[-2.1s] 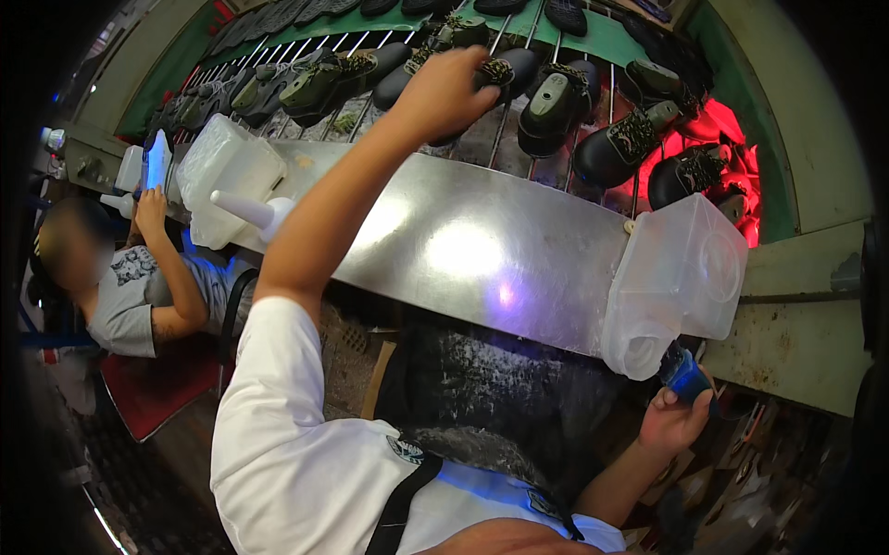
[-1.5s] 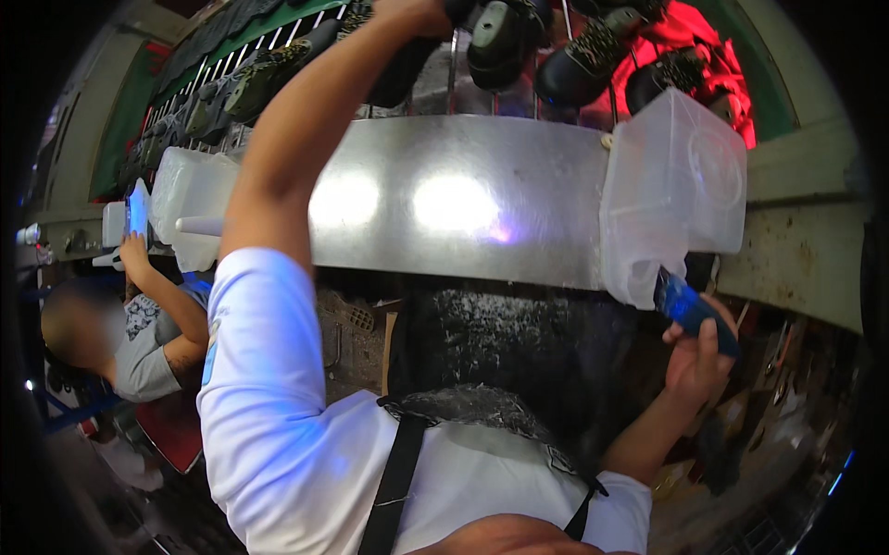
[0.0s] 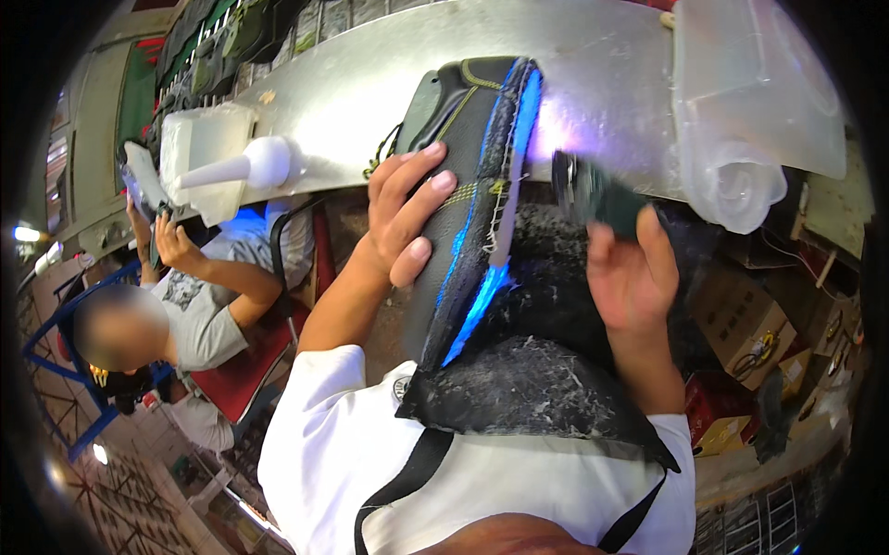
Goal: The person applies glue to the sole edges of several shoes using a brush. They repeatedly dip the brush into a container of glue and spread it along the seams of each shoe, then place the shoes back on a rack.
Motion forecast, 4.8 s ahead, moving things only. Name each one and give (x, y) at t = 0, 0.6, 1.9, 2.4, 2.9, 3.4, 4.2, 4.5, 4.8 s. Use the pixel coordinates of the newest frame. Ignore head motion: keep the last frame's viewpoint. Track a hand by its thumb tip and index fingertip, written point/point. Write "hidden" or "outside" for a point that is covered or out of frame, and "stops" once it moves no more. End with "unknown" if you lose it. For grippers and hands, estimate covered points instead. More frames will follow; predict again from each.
teal-handled glue brush: (608, 197) (605, 201) (623, 108) (608, 203) (614, 302) (598, 393) (706, 230) (703, 338) (687, 411)
black leather shoe with yellow stitching: (469, 201) (472, 202) (473, 194) (476, 200) (489, 213) (502, 212) (521, 217) (535, 217) (546, 204)
left hand: (452, 236)/(435, 221) (463, 232)/(435, 241) (452, 243)/(438, 267) (458, 236)/(449, 267) (474, 232)/(474, 251) (484, 200)/(500, 201) (501, 186)/(517, 137) (500, 182)/(533, 131) (495, 177)/(546, 111)
right hand: (653, 208)/(625, 193) (604, 228)/(606, 190) (610, 114)/(615, 101) (608, 222)/(599, 188) (600, 311)/(612, 279) (582, 395)/(598, 360) (718, 246)/(705, 199) (698, 357)/(702, 309) (668, 423)/(701, 382)

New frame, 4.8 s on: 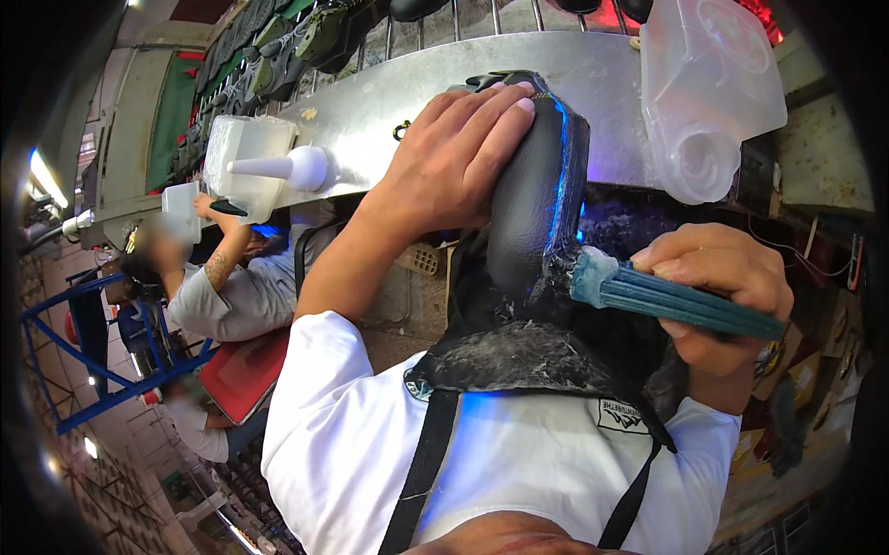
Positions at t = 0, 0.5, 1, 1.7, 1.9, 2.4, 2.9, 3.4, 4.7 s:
teal-handled glue brush: (670, 300) (733, 274) (745, 165) (666, 155) (714, 62) (665, 94) (631, 116) (743, 193) (644, 122)
black leather shoe with yellow stitching: (539, 180) (566, 136) (560, 88) (532, 64) (530, 58) (510, 72) (502, 69) (418, 76) (527, 148)
left hand: (501, 168)/(531, 103) (517, 168)/(540, 55) (508, 165)/(535, 83) (505, 121)/(521, 33) (505, 122)/(512, 26) (513, 108)/(514, 11) (508, 97)/(508, 10) (453, 189)/(449, 118) (477, 153)/(505, 47)
right hand: (656, 317)/(673, 268) (719, 290)/(738, 230) (752, 190)/(744, 123) (673, 179)/(653, 131) (731, 100)/(694, 29) (682, 116)/(660, 58) (639, 135)/(614, 91) (755, 199)/(753, 172) (656, 164)/(651, 114)

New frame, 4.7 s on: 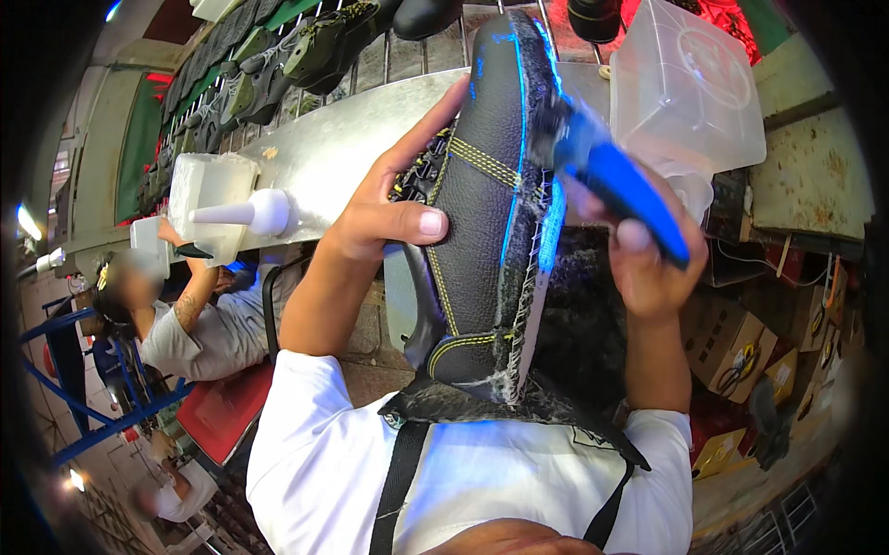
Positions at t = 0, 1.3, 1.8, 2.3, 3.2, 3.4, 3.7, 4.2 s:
teal-handled glue brush: (611, 178) (670, 226) (651, 256) (630, 282) (614, 265) (641, 331) (658, 218) (686, 258)
black leather shoe with yellow stitching: (489, 208) (498, 215) (501, 214) (491, 210) (468, 183) stops
left hand: (437, 224)/(466, 91) (454, 253)/(479, 94) (460, 241)/(482, 89) (456, 213)/(471, 77) (427, 137)/(450, 64) (424, 134)/(444, 61) (423, 109)/(452, 63) (407, 98)/(454, 68)
right hand: (622, 224)/(619, 167) (668, 242)/(677, 191) (643, 287)/(648, 245) (630, 309)/(630, 255) (620, 298)/(608, 236) (653, 357)/(633, 311) (683, 246)/(646, 170) (710, 290)/(691, 216)

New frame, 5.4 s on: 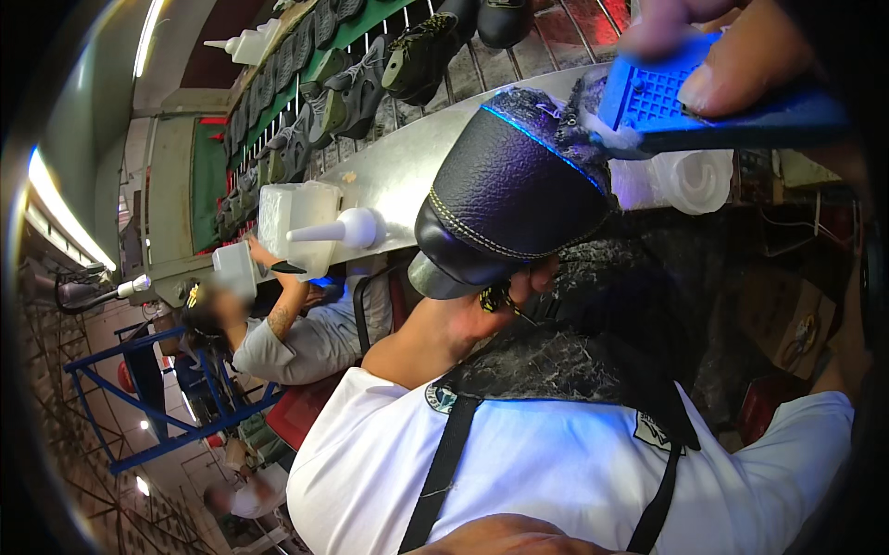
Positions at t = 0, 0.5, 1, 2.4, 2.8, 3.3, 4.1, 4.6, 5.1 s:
teal-handled glue brush: (702, 108) (697, 97) (698, 114) (794, 229) (813, 259) (808, 287) (779, 258) (775, 278) (763, 209)
black leather shoe with yellow stitching: (517, 194) (524, 196) (519, 198) (405, 117) outside outside outside stops
gray sneaker with black toe: (364, 89) (364, 89) (364, 89) (364, 89) (364, 89) (364, 89) (364, 89) (374, 58) (377, 62)
left hand: (499, 225)/(538, 232) (500, 221)/(539, 228) (515, 225)/(558, 239) (424, 162)/(424, 101) outside outside outside (445, 50)/(404, 15) (444, 50)/(405, 12)
right hand: (710, 153)/(671, 102) (715, 160)/(683, 111) (710, 161)/(680, 114) (827, 263)/(818, 256) (812, 286)/(830, 269) (814, 308)/(818, 306) (787, 288)/(800, 261) (766, 305)/(786, 266) (801, 220)/(776, 186)

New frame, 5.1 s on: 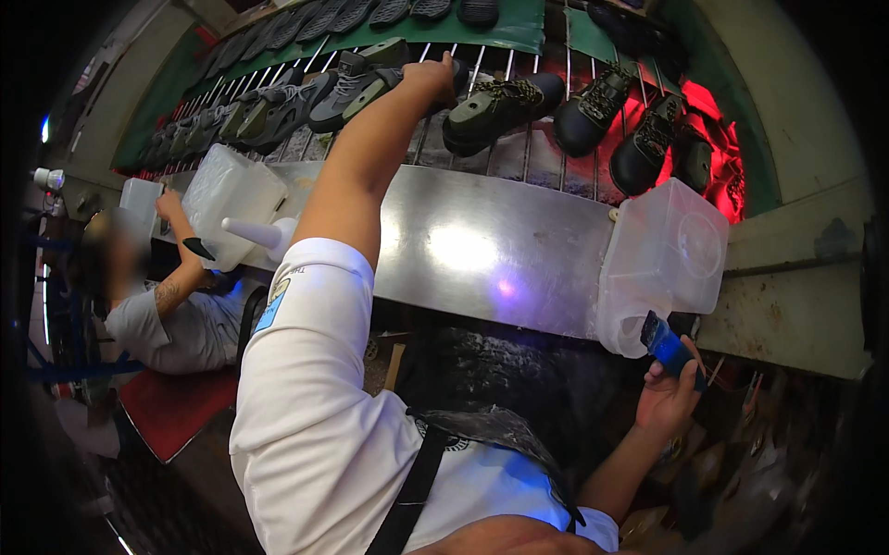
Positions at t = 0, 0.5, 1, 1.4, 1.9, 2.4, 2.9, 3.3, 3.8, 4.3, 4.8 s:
teal-handled glue brush: (671, 350) (680, 351) (673, 338) (668, 349) (657, 358) (675, 368) (667, 373) (668, 346) (652, 331) (651, 336) (654, 342)
black leather shoe with yellow stitching: (503, 111) (503, 111) (526, 112) (524, 122) (534, 131) stops
gray sneaker with black toe: (403, 89) (418, 103) (418, 103) (418, 103) (418, 103) (438, 99) (433, 92) (454, 160) (493, 216) (448, 210) (444, 297)
left hand: (455, 108)/(445, 52) (500, 89)/(477, 44) (529, 113)/(511, 84) (536, 111)/(505, 80) (480, 215)/(472, 183) (462, 92)/(452, 47) (457, 101)/(447, 40) (479, 138)/(465, 95) (536, 247)/(484, 94) (478, 284)/(463, 177) (467, 292)/(455, 228)
right hand: (700, 363)/(686, 336) (709, 362)/(695, 336) (698, 348)/(686, 324) (678, 355)/(680, 338) (651, 362)/(660, 351) (700, 370)/(689, 364) (703, 385)/(678, 365) (703, 357)/(684, 329) (649, 333)/(658, 326) (647, 335)/(652, 324) (667, 343)/(661, 336)

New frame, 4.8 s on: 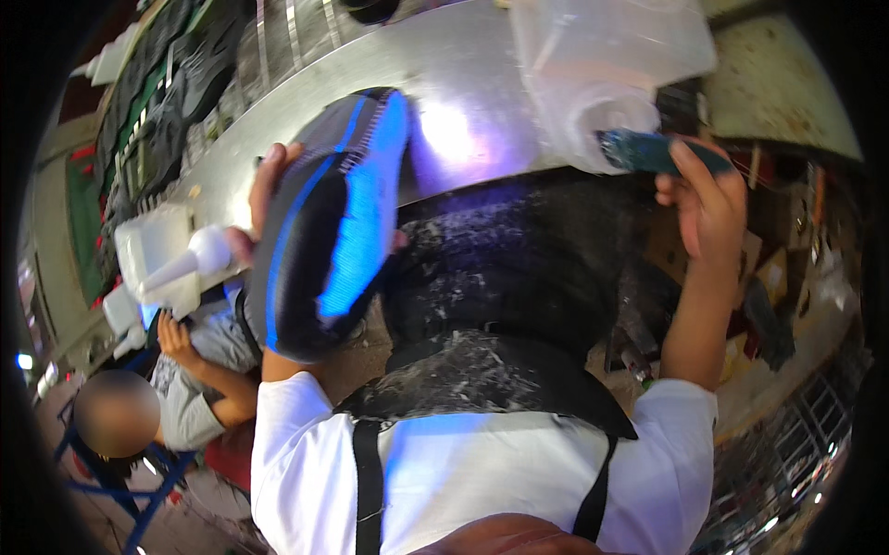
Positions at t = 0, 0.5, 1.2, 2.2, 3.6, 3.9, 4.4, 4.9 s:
teal-handled glue brush: (663, 153) (455, 181) (476, 280) (480, 153) (485, 245) (498, 306) (513, 266) (522, 328)
gray sneaker with black toe: (331, 222) (378, 234) (372, 228) (374, 233) (376, 232) (378, 234) (386, 233) (389, 233)
left hand: (308, 218)/(291, 142) (399, 246)/(322, 292) (403, 256)/(319, 299) (396, 284)/(324, 311) (403, 260)/(340, 310) (397, 260)/(350, 305) (387, 266)/(368, 291) (390, 256)/(374, 275)
right hand: (682, 149)/(671, 140) (485, 196)/(458, 176) (476, 290)/(470, 250) (478, 161)/(469, 136) (488, 263)/(478, 236) (495, 315)/(489, 284) (513, 280)/(505, 252) (514, 338)/(516, 301)

